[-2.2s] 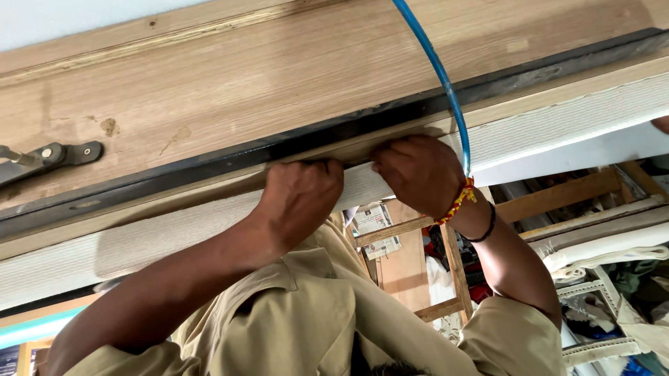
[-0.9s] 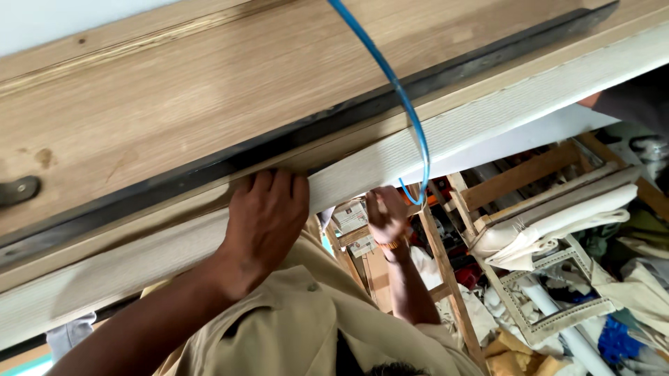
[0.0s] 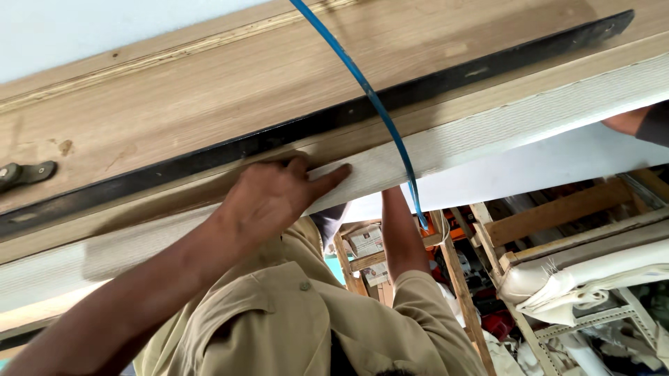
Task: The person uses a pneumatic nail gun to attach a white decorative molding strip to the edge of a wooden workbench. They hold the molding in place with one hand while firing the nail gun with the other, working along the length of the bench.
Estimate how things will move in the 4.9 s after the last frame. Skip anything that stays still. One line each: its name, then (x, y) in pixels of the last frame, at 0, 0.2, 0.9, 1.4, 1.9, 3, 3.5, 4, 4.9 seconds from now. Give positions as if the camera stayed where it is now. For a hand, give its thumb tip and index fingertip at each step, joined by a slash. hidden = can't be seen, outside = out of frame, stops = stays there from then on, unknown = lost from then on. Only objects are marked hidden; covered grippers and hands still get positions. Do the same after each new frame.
red and grey pneumatic nail gun: hidden hidden (491, 246) (450, 197) (433, 188) (399, 200) (415, 204) (378, 203) (426, 237)
white ribbed molding strip: (350, 178) (350, 179) (355, 183) (371, 182) (372, 182) (354, 186) (347, 186) (337, 191) (328, 190)
left hand: (298, 186)/(345, 162) (311, 181)/(354, 164) (333, 179)/(365, 158) (329, 191)/(343, 182) (329, 191)/(342, 187) (317, 200)/(322, 197) (311, 194)/(314, 174) (298, 201)/(300, 196) (286, 200)/(288, 193)
right hand: (373, 135)/(380, 129) (381, 139)/(391, 134) (477, 279)/(477, 260) (436, 215)/(437, 211) (409, 196)/(414, 210) (377, 212)/(383, 221) (391, 216)/(391, 219) (359, 217)/(360, 223) (402, 260)/(406, 249)

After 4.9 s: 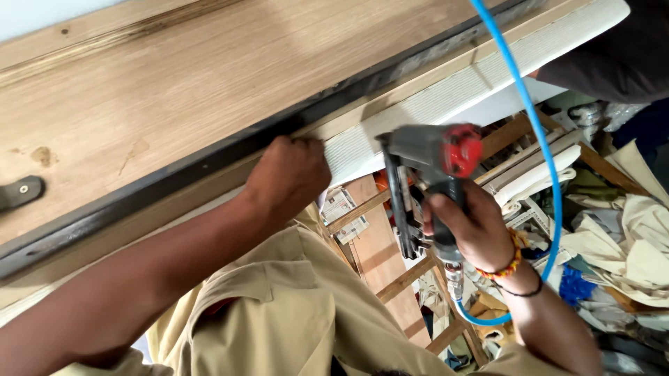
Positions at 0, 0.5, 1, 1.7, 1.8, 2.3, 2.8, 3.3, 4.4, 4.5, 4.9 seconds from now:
red and grey pneumatic nail gun: (431, 183) (373, 160) (358, 98) (362, 124) (362, 124) (362, 124) hidden hidden hidden hidden hidden
white ribbed molding strip: (343, 157) (307, 170) (303, 131) (259, 142) (254, 155) (296, 138) (280, 174) (241, 189) (146, 240) (141, 244) (114, 259)
left hand: (305, 173)/(303, 166) (255, 215)/(242, 191) (237, 185)/(211, 164) (238, 182)/(203, 152) (239, 189)/(207, 158) (259, 126)/(251, 125) (235, 174)/(236, 174) (209, 186)/(209, 184) (236, 191)/(228, 186) (236, 192)/(228, 191) (239, 192)/(230, 192)
right hand: (434, 201)/(430, 194) (373, 187)/(381, 166) (335, 111)/(352, 96) (281, 129)/(276, 94) (281, 131)/(275, 97) (304, 155)/(299, 134) (298, 182)/(308, 165) (298, 180)/(308, 169) (260, 169)/(267, 160) (260, 165)/(268, 159) (267, 164)/(268, 156)

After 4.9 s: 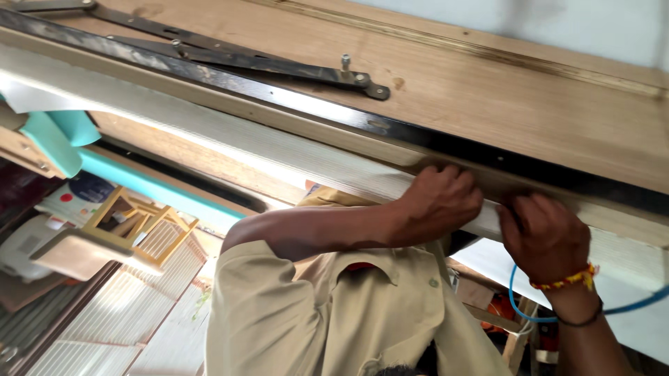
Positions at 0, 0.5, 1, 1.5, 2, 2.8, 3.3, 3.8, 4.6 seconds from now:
white ribbed molding strip: (361, 175) (361, 179) (482, 232) (484, 234) (523, 250) (527, 249) (522, 240) (534, 244) (558, 254)
left hand: (463, 205)/(459, 200) (467, 209)/(468, 201) (456, 221)/(467, 213) (451, 224)/(461, 213) (445, 229)/(453, 221) (457, 227)/(466, 224) (490, 222)/(490, 219) (507, 224)/(519, 211) (525, 233)/(561, 232)
right hand: (502, 206)/(508, 201) (510, 214)/(512, 201) (514, 228)/(514, 216) (531, 243)/(525, 223) (628, 289)/(635, 280) (542, 293)/(551, 290) (550, 221)/(559, 220) (552, 211)/(562, 211) outside

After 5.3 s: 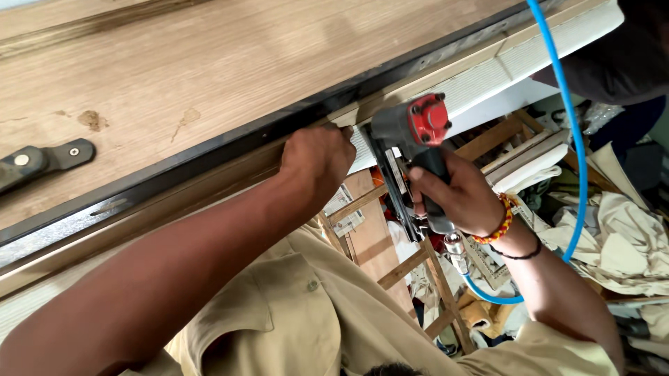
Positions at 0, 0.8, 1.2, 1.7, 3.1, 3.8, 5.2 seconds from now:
red and grey pneumatic nail gun: (411, 159) (399, 161) (386, 162) (378, 164) (364, 173) (412, 205) (368, 192)
white ribbed molding strip: (360, 151) (351, 156) (344, 161) (339, 163) (327, 174) (320, 154) (300, 170)
left hand: (329, 164)/(332, 162) (320, 160)/(319, 151) (314, 168)/(313, 162) (313, 166)/(311, 162) (297, 172)/(294, 169) (274, 171)/(272, 168) (268, 175)/(267, 164)
right hand: (414, 174)/(412, 172) (404, 170)/(402, 178) (388, 175)/(388, 187) (382, 173)/(389, 189) (364, 187)/(369, 197) (416, 220)/(413, 197) (374, 212)/(370, 185)

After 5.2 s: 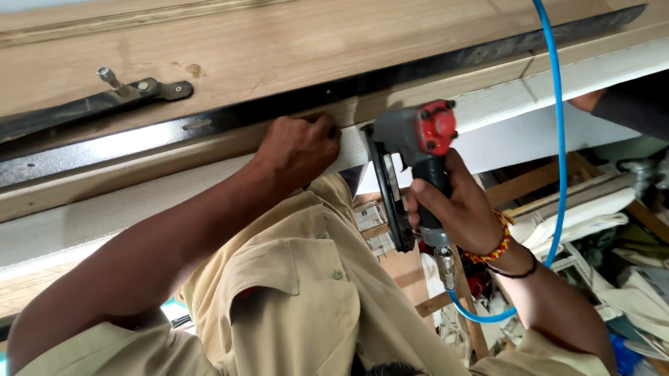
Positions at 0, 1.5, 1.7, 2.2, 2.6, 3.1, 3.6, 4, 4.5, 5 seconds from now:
red and grey pneumatic nail gun: (414, 167) (409, 172) (393, 142) (400, 122) (403, 120) (395, 118) (390, 118) (387, 120) (388, 127) (388, 127)
white ribbed molding strip: (351, 148) (361, 134) (353, 130) (372, 105) (416, 53) (401, 21) outside (341, 4) (315, 59) (225, 106)
left hand: (322, 147)/(323, 138) (302, 130)/(312, 123) (312, 126)/(307, 119) (316, 144)/(289, 122) (309, 124)/(293, 102) (285, 117)/(262, 89) (236, 113)/(224, 68) (247, 107)/(222, 63) (272, 92)/(245, 42) (295, 65)/(295, 52)
right hand: (417, 184)/(416, 163) (397, 188)/(410, 179) (381, 151)/(397, 141) (373, 115)/(395, 112) (377, 112)/(399, 106) (373, 118)/(384, 107) (368, 119)/(378, 110) (364, 116)/(373, 109) (308, 111)/(333, 109) (112, 146)/(205, 120)

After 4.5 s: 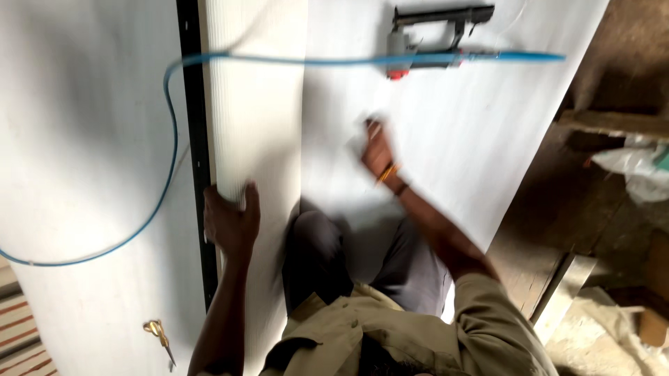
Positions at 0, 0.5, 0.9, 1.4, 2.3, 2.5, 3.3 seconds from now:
white ribbed molding strip: (256, 146) (270, 212) (293, 205) (291, 210) (290, 211) (290, 218) (293, 215)
left hand: (253, 186)/(223, 188) (250, 163)/(252, 157) (269, 170)/(267, 158) (274, 179)/(263, 166) (273, 189)/(275, 183) (273, 191)/(271, 175) (278, 194)/(278, 183)
right hand: (347, 147)/(349, 123) (270, 274)/(279, 226) (297, 259)/(290, 237) (264, 157)/(267, 154) (273, 160)/(252, 161) (297, 148)/(252, 132) (357, 140)/(345, 116)

